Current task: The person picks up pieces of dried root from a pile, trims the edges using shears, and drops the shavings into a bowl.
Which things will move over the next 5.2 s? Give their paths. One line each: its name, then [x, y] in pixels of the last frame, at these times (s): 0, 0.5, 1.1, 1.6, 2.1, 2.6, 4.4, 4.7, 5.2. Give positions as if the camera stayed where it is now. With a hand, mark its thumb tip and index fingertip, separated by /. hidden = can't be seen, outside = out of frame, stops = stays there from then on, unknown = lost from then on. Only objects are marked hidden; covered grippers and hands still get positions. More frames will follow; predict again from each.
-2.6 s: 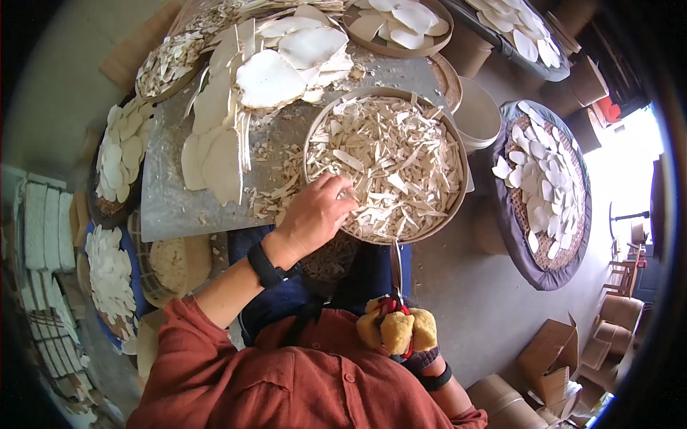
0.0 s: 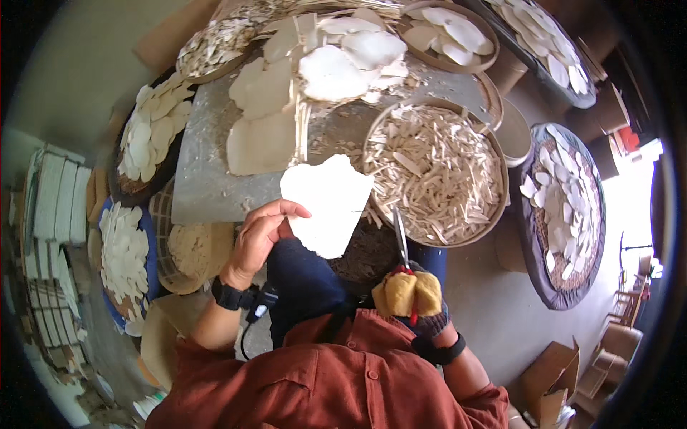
red shears with yellow padded handles: [406, 264] [406, 244] [407, 262] [410, 262] [410, 264] [407, 262] [370, 269] [358, 269] [367, 253]
white dried root slice: [327, 204] [375, 218] [374, 199] [369, 207] [370, 209] [360, 177] [304, 205] [295, 211] [302, 206]
left hand: [289, 225]/[304, 213] [357, 237]/[336, 192] [359, 207]/[349, 169] [346, 200]/[358, 192] [345, 206]/[358, 206] [339, 194]/[331, 169] [281, 217]/[289, 215] [273, 229]/[280, 229] [273, 207]/[276, 192]
right hand: [409, 282]/[400, 272] [397, 268]/[391, 252] [397, 284]/[391, 271] [415, 284]/[401, 274] [417, 283]/[406, 270] [401, 286]/[395, 269] [386, 286]/[369, 278] [373, 283]/[353, 277] [357, 277]/[354, 270]

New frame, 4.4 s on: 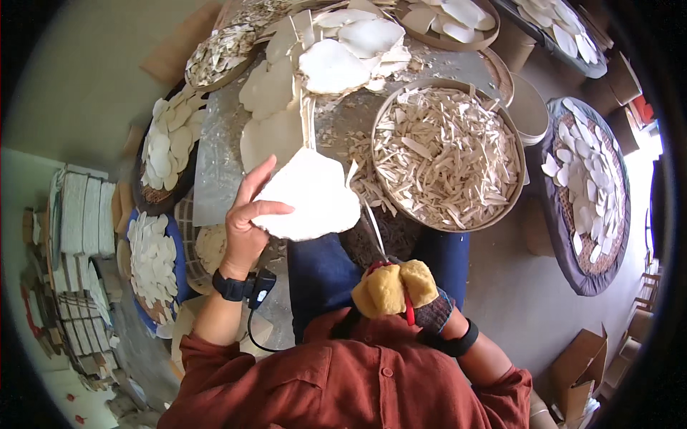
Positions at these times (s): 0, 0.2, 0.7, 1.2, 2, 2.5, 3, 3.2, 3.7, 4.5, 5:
red shears with yellow padded handles: [384, 258] [371, 259] [383, 243] [389, 243] [384, 245] [384, 247] [390, 242] [391, 244] [392, 247] [391, 256] [394, 258]
white dried root slice: [307, 197] [298, 204] [309, 200] [335, 198] [334, 201] [338, 202] [345, 218] [341, 224] [337, 233] [320, 245] [153, 142]
left hand: [287, 211]/[294, 209] [281, 224]/[286, 224] [281, 203]/[283, 188] [317, 203]/[303, 179] [321, 202]/[312, 171] [325, 202]/[319, 170] [336, 214]/[339, 180] [334, 216]/[336, 183] [333, 226]/[344, 194] [321, 218]/[332, 183] [166, 171]/[165, 164]
right hand: [402, 276]/[383, 268] [387, 273]/[367, 268] [374, 268]/[370, 261] [392, 263]/[378, 252] [376, 267]/[372, 257] [375, 270]/[370, 259] [381, 273]/[378, 260] [377, 287]/[376, 270] [386, 274]/[375, 269] [396, 277]/[388, 266] [399, 277]/[393, 272]

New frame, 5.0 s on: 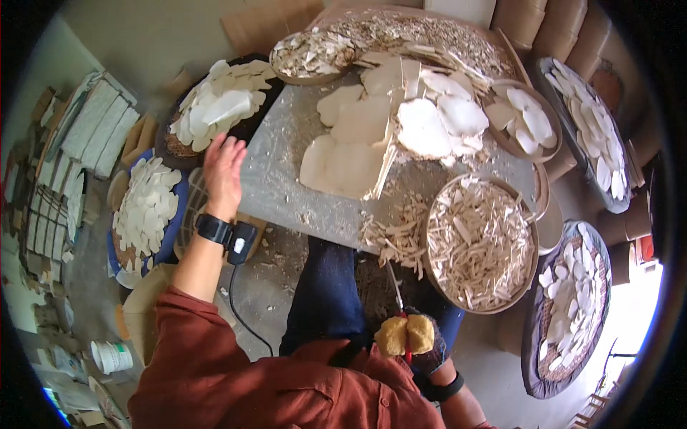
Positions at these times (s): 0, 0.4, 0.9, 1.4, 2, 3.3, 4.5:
red shears with yellow padded handles: [403, 312] [383, 318] [415, 294] [432, 295] [429, 304] [431, 315] [436, 304]
white dried root slice: [341, 165] [342, 164] [379, 197] [410, 262] [436, 245] [444, 236] [429, 273]
left hand: [228, 142]/[226, 134] [358, 140]/[336, 125] [342, 193]/[344, 178] [382, 268]/[380, 240] [412, 238]/[409, 200] [405, 225]/[417, 226] [397, 260]/[401, 239]
right hand: [401, 330]/[396, 323] [379, 342]/[380, 323] [419, 315]/[402, 305] [433, 312]/[422, 300] [416, 321]/[413, 308] [427, 337]/[418, 324] [424, 318]/[418, 307]

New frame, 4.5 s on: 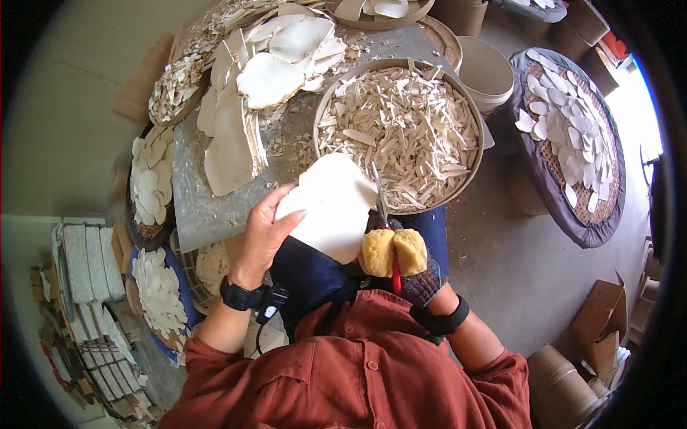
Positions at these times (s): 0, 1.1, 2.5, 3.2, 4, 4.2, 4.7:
red shears with yellow padded handles: [385, 225] [381, 228] [371, 245] [377, 243] [373, 237] [373, 241] [362, 251]
white dried root slice: [331, 206] [324, 213] [304, 211] [317, 225] [302, 242] [275, 234] [111, 164]
left hand: [300, 210]/[297, 188] [321, 230]/[305, 203] [292, 218]/[275, 190] [305, 227]/[294, 197] [295, 233]/[296, 197] [280, 221]/[278, 177] [167, 159]/[167, 148]
right hand: [381, 247]/[368, 238] [370, 259]/[364, 251] [361, 284]/[361, 265] [366, 278]/[364, 260] [366, 272]/[359, 257] [376, 275]/[369, 262] [364, 276]/[360, 268]

